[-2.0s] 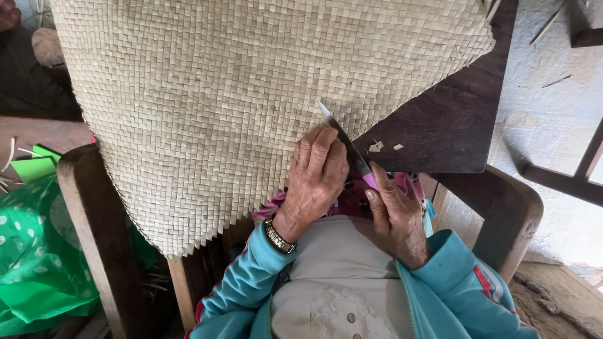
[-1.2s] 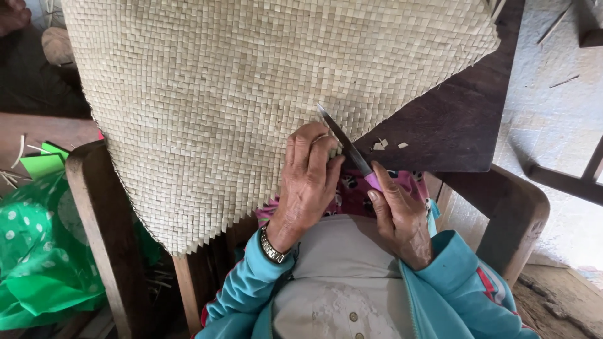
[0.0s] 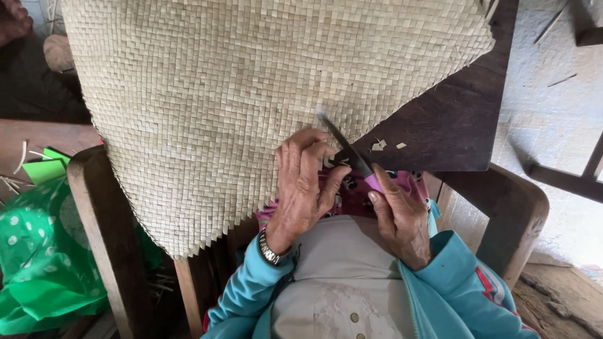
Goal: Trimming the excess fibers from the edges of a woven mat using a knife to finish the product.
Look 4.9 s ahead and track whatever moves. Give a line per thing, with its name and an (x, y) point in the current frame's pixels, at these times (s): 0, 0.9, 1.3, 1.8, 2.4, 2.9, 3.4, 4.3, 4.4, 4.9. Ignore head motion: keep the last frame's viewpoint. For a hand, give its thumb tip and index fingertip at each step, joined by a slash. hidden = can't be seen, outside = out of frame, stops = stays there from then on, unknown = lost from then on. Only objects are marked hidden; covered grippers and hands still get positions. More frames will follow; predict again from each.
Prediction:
knife with pink handle: (354, 157) (341, 157) (340, 156) (339, 156) (340, 156) (338, 150) (337, 150) (351, 157) (366, 151) (353, 146)
woven straw mat: (241, 96) (240, 96) (242, 96) (242, 97) (243, 95) (244, 95) (245, 95) (252, 94) (254, 93) (254, 87)
left hand: (351, 162)/(335, 152) (326, 155)/(330, 156) (330, 153)/(335, 150) (328, 152)/(332, 151) (325, 151)/(334, 145) (328, 154)/(333, 155) (329, 151)/(336, 148) (346, 170)/(325, 141) (314, 167)/(310, 144) (341, 152)/(337, 142)
right hand: (376, 196)/(376, 168) (364, 199)/(362, 172) (363, 198)/(361, 170) (363, 198)/(360, 169) (360, 200)/(357, 169) (361, 196)/(360, 166) (356, 194)/(356, 162) (374, 201)/(375, 167) (384, 199)/(384, 171) (372, 189)/(374, 162)

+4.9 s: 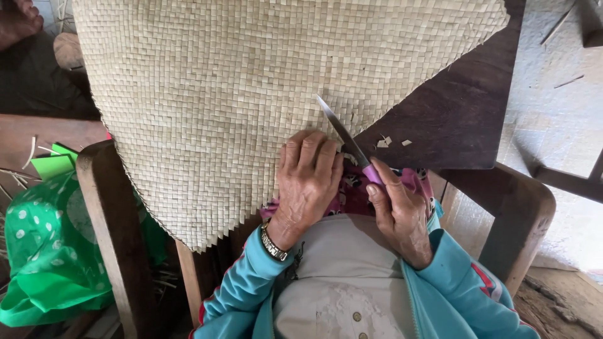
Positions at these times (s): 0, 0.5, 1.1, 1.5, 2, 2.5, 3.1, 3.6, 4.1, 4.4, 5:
knife with pink handle: (352, 146) (346, 143) (344, 145) (339, 147) (335, 148) (334, 149) (334, 150) (335, 151) (343, 158) (346, 160) (350, 160)
left hand: (341, 152)/(337, 142) (339, 147)/(340, 145) (342, 150)/(335, 146) (334, 154)/(329, 155) (333, 152)/(328, 148) (331, 154)/(328, 152) (328, 148)/(327, 145) stops
right hand: (372, 189)/(374, 162) (368, 187)/(366, 159) (367, 188)/(364, 159) (363, 189)/(360, 161) (360, 192)/(356, 164) (356, 190)/(353, 161) (355, 191)/(351, 164) (358, 192)/(354, 167) (368, 196)/(364, 169) (373, 197)/(365, 173) (380, 192)/(372, 169)

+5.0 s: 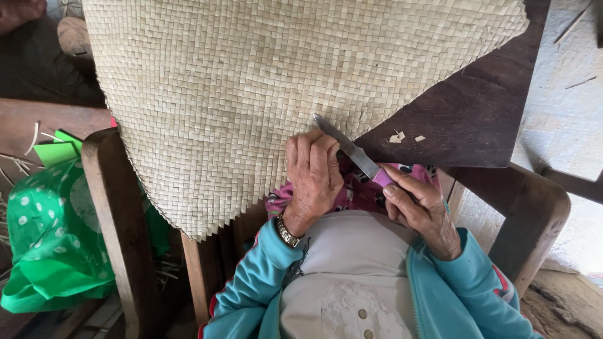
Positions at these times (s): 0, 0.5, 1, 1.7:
knife with pink handle: (358, 156) (356, 167) (355, 158) (344, 150)
left hand: (337, 143)/(339, 142) (325, 139)/(332, 140) (336, 161)/(329, 149) (338, 156)/(336, 150)
right hand: (389, 190)/(380, 166) (388, 194)/(379, 172) (383, 200)/(380, 179) (364, 193)/(366, 166)

